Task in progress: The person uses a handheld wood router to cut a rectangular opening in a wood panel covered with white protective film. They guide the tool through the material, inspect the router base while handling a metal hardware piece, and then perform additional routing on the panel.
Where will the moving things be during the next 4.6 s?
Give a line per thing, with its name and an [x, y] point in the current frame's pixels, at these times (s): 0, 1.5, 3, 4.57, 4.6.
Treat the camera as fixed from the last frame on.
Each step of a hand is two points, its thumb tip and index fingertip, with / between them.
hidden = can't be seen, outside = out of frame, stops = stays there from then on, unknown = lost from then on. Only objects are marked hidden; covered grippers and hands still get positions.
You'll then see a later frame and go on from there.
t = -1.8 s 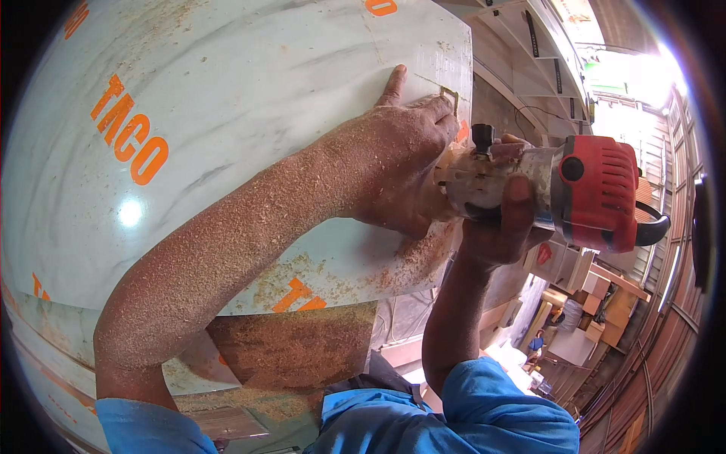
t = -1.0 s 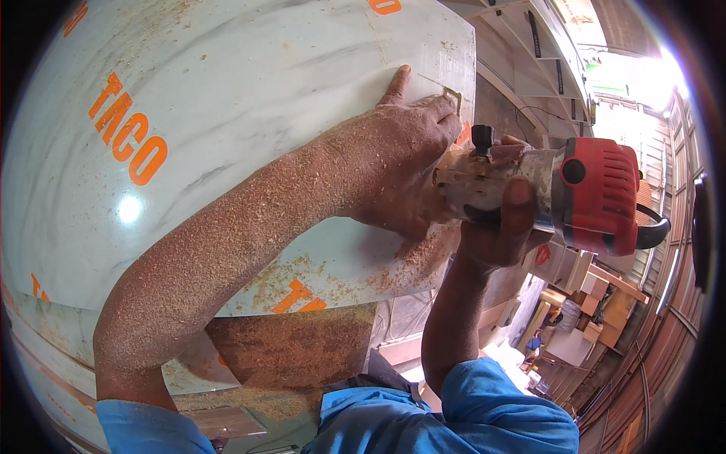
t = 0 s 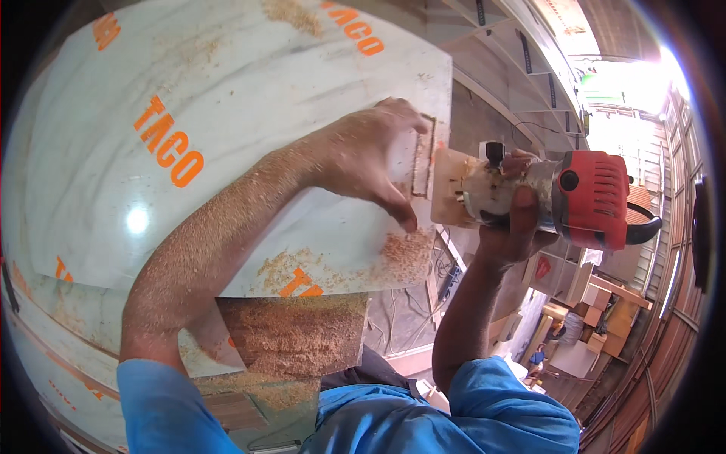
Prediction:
red and silver handheld wood router: [538, 195] [524, 366] outside outside outside
left hand: [406, 206]/[421, 135] [504, 404]/[490, 375] outside outside outside
right hand: [521, 191]/[536, 159] [550, 362]/[530, 361] [303, 439]/[305, 421] outside outside

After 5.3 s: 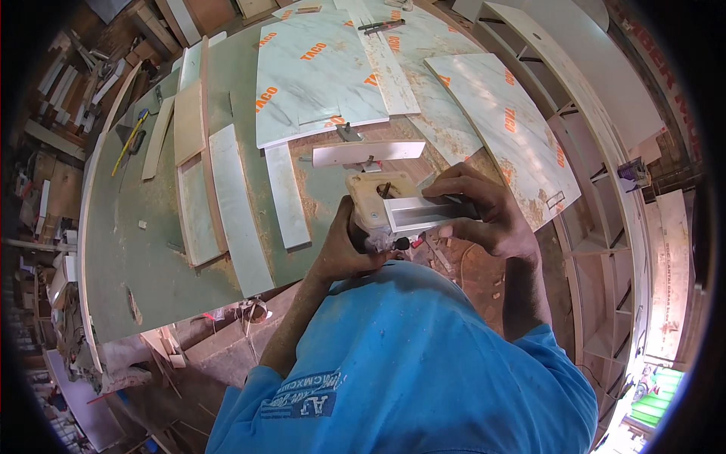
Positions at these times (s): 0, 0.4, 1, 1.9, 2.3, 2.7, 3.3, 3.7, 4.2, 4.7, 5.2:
rectangular aluminium recessed handle: [429, 211] [404, 198] [395, 192] [398, 179] [406, 154] [439, 163] hidden hidden hidden hidden hidden
left hand: [393, 256]/[375, 193] [391, 255]/[375, 195] [388, 254]/[370, 199] [391, 242]/[370, 198] [392, 254]/[376, 198] [382, 253]/[363, 196] [388, 263]/[363, 201] [396, 264]/[377, 202] [396, 267]/[380, 199] [403, 260]/[382, 196] [403, 256]/[387, 200]
right hand: [441, 237]/[431, 193] [416, 219]/[411, 185] [406, 210]/[391, 175] [415, 185]/[400, 169] [433, 162]/[422, 146] [451, 170]/[446, 162] [442, 204]/[441, 146] [400, 266]/[381, 187] [397, 270]/[375, 197] [398, 253]/[382, 183] [402, 244]/[384, 181]

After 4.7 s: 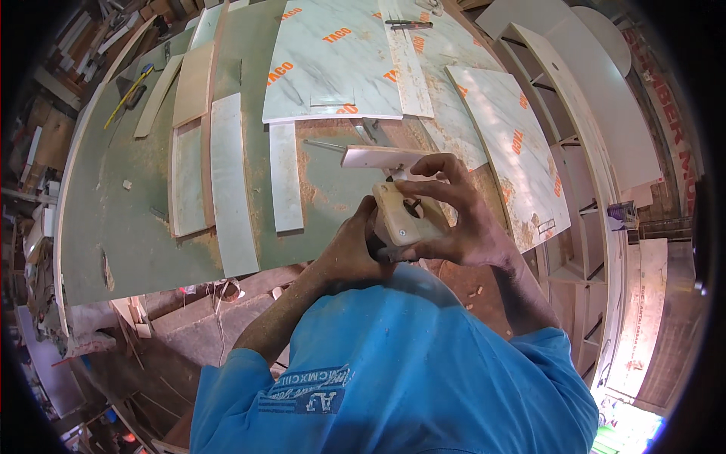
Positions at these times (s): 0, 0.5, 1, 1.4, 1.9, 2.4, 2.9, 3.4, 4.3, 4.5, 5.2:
red and silver handheld wood router: [399, 222] [401, 220] [357, 215] [360, 213] [373, 211] [372, 208] [374, 210] [378, 209] [387, 204] stops
rectangular aluminium recessed handle: hidden hidden [413, 199] [418, 199] [461, 164] [405, 179] [401, 175] [406, 174] [405, 168] [404, 168] [410, 169]
left hand: [407, 262]/[392, 194] [407, 257]/[396, 198] [369, 246]/[351, 193] [375, 245]/[363, 197] [385, 249]/[367, 184] [385, 249]/[369, 184] [386, 246]/[368, 185] [391, 244]/[373, 186] [395, 239]/[367, 187] stops
right hand: [409, 255]/[405, 181] [413, 247]/[404, 179] [417, 212]/[426, 199] [424, 212]/[426, 196] [465, 172]/[455, 141] [421, 190]/[402, 174] [429, 194]/[390, 165] [418, 198]/[396, 167] [424, 180]/[404, 158] [426, 177]/[406, 161] [428, 183]/[409, 163]

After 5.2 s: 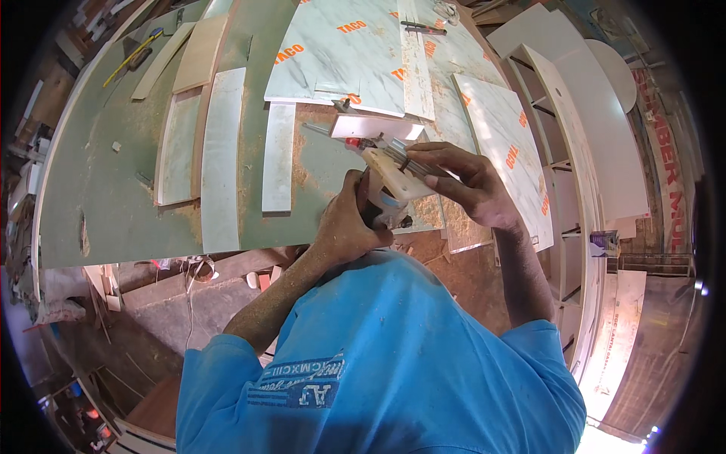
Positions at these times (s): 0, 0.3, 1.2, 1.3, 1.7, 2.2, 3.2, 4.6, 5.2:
red and silver handheld wood router: [386, 197] [389, 210] [398, 219] [406, 224] [414, 241] [421, 239] [402, 231] [380, 269] [396, 252]
rectangular aluminium recessed handle: [415, 162] [449, 194] hidden hidden hidden hidden hidden hidden hidden
left hand: [388, 231]/[366, 180] [386, 245]/[370, 183] [389, 252]/[381, 191] [399, 257]/[390, 199] [407, 272]/[402, 219] [401, 260]/[405, 215] [392, 267]/[396, 204] [369, 284]/[374, 235] [372, 273]/[383, 220]
right hand: [431, 179]/[415, 157] [463, 165]/[452, 145] [423, 182]/[406, 180] [430, 190]/[417, 186] [436, 212]/[433, 213] [434, 214]/[436, 208] [434, 202]/[424, 207] [411, 308]/[413, 232] [406, 246]/[418, 206]

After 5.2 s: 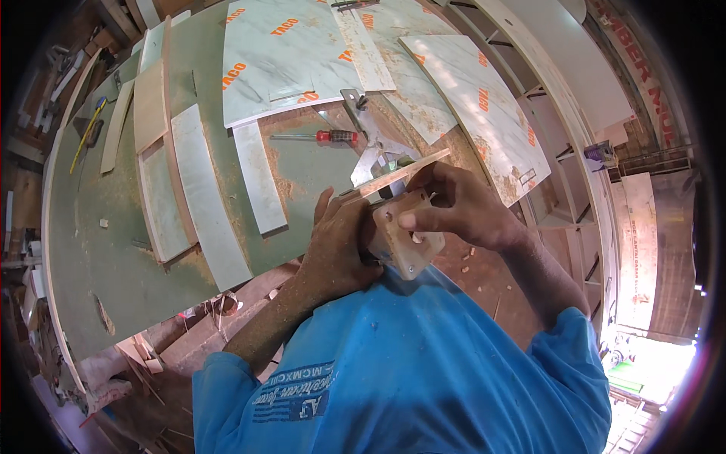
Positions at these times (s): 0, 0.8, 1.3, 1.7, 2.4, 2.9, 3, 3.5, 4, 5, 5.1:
red and silver handheld wood router: [397, 235] [398, 241] [461, 173] [548, 222] [567, 270] [550, 237] [551, 233] [546, 221] [547, 221] [569, 181] [566, 178]
left hand: [381, 261]/[374, 208] [390, 269]/[392, 215] [470, 163]/[465, 151] [555, 203]/[553, 210] [586, 264]/[573, 272] [571, 220]/[569, 215] [572, 218]/[569, 216] [565, 204]/[562, 204] [570, 208]/[566, 209] [524, 172]/[536, 150] [527, 174]/[540, 153]
right hand: [403, 229]/[404, 183] [420, 198]/[415, 207] [459, 282]/[435, 275] [511, 257]/[524, 236] [575, 276]/[571, 267] [538, 239]/[538, 233] [535, 236]/[536, 228] [532, 233]/[529, 219] [536, 229]/[535, 223] [566, 175]/[571, 177] [562, 171]/[569, 174]

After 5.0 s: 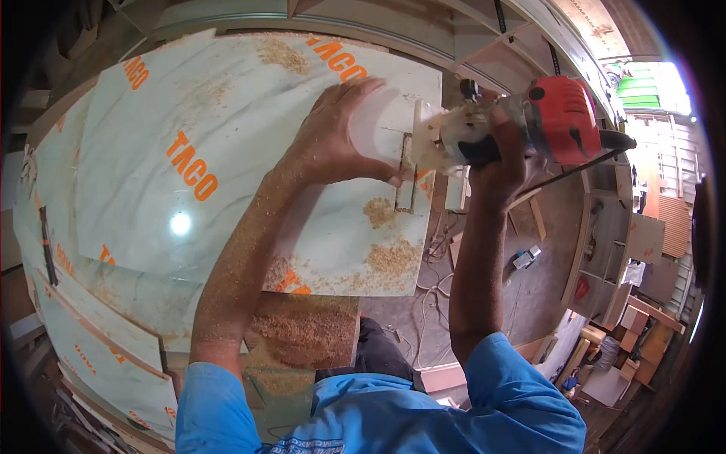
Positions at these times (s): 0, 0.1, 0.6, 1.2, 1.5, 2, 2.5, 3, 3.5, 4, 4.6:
red and silver handheld wood router: [513, 127] [501, 121] [487, 119] [476, 116] [469, 117] [473, 117] [476, 120] [481, 121] [479, 121] [470, 115] [478, 129]
left hand: [394, 183]/[375, 83] [402, 177]/[390, 80] [404, 167]/[392, 91] [396, 160]/[390, 90] [396, 156]/[388, 88] [400, 149]/[385, 105] [408, 140]/[384, 92] [409, 152]/[397, 100] [412, 147]/[392, 91] [402, 152]/[385, 100] [403, 157]/[390, 100]
right hand: [498, 117]/[511, 99] [482, 111]/[497, 91] [467, 110]/[490, 84] [454, 106]/[475, 79] [448, 107]/[473, 81] [462, 106]/[478, 86] [469, 112]/[486, 90] [476, 114]/[486, 95] [471, 116]/[478, 95] [468, 112]/[470, 95] [474, 124]/[478, 102]

